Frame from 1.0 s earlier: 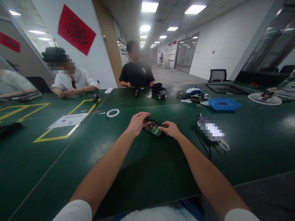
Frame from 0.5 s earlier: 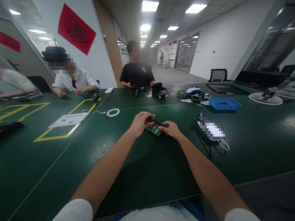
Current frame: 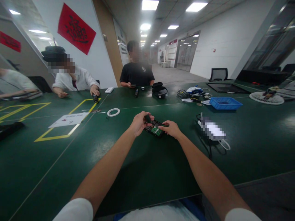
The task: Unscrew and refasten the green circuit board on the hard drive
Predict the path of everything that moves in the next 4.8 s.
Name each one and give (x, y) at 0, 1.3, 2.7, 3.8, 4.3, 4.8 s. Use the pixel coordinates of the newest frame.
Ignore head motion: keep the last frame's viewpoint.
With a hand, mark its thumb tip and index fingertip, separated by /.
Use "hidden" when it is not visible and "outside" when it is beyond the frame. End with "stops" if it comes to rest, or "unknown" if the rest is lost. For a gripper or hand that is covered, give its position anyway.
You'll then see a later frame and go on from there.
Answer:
black hard drive: (154, 128) (153, 127) (155, 128) (153, 135) stops
small screwdriver: (166, 125) (166, 125) (174, 127) (170, 128) (168, 128) (168, 127)
left hand: (148, 112)/(150, 114) (148, 111)/(149, 112) (147, 119)/(147, 115) (151, 125)/(146, 132) (154, 124)/(151, 130) (152, 120)/(150, 127)
right hand: (159, 127)/(162, 124) (160, 125)/(162, 125) (170, 121)/(172, 120) (168, 137)/(165, 129) (165, 136)/(164, 129) (164, 133)/(162, 126)

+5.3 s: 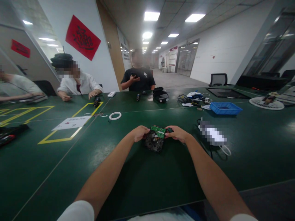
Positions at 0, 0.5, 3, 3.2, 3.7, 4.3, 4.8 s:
black hard drive: (155, 139) (154, 133) (89, 122) (114, 124) (150, 136) (155, 137) (157, 138)
green circuit board: (158, 131) (154, 126) (103, 129) stops
left hand: (153, 129)/(151, 131) (149, 126)/(149, 128) (89, 110)/(96, 117) (112, 113)/(120, 119) (152, 124)/(152, 130) (154, 147)/(148, 128) (142, 137)/(140, 123)
right hand: (166, 135)/(164, 130) (162, 132)/(162, 131) (163, 126)/(163, 126) (163, 127)/(163, 127) (164, 126)/(165, 126) (167, 124)/(168, 124) (169, 123)/(169, 123)

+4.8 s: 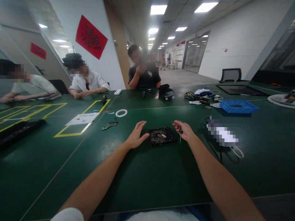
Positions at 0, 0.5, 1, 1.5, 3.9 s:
green circuit board: (109, 126) (109, 125) (111, 125) (112, 123) (135, 119)
left hand: (147, 135)/(146, 121) (108, 127)/(102, 123) (110, 127)/(110, 123) (110, 122)/(108, 124) (136, 120)/(135, 120)

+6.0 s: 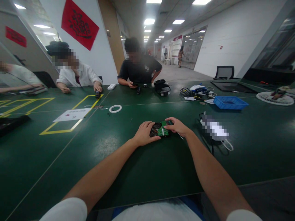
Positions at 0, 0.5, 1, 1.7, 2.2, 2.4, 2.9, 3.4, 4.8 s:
left hand: (160, 138)/(156, 123) (159, 138)/(161, 129) (159, 137)/(161, 134) (159, 137)/(161, 135) (160, 137)/(160, 135) (160, 137)/(160, 135) (154, 127)/(155, 128) (132, 120)/(131, 119) (132, 117)/(131, 118)

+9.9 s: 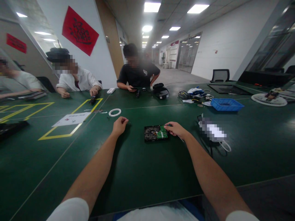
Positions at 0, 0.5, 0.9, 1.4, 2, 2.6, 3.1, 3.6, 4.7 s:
small screwdriver: (176, 133) (169, 121) (158, 127) (160, 127) (172, 121) (169, 125) stops
left hand: (128, 120)/(127, 120) (140, 117)/(138, 118) (155, 122)/(152, 123) (155, 123)/(154, 123) (159, 130)/(158, 125) (162, 141)/(162, 129) (161, 143)/(163, 131) (160, 145)/(163, 133) (160, 145)/(163, 133)
right hand: (164, 127)/(165, 126) (167, 119)/(166, 118) (153, 127)/(154, 125) (155, 126)/(154, 125) (168, 120)/(168, 121) (165, 125)/(165, 126) (165, 127)/(165, 127) (165, 126)/(165, 127) (165, 129)/(165, 128)

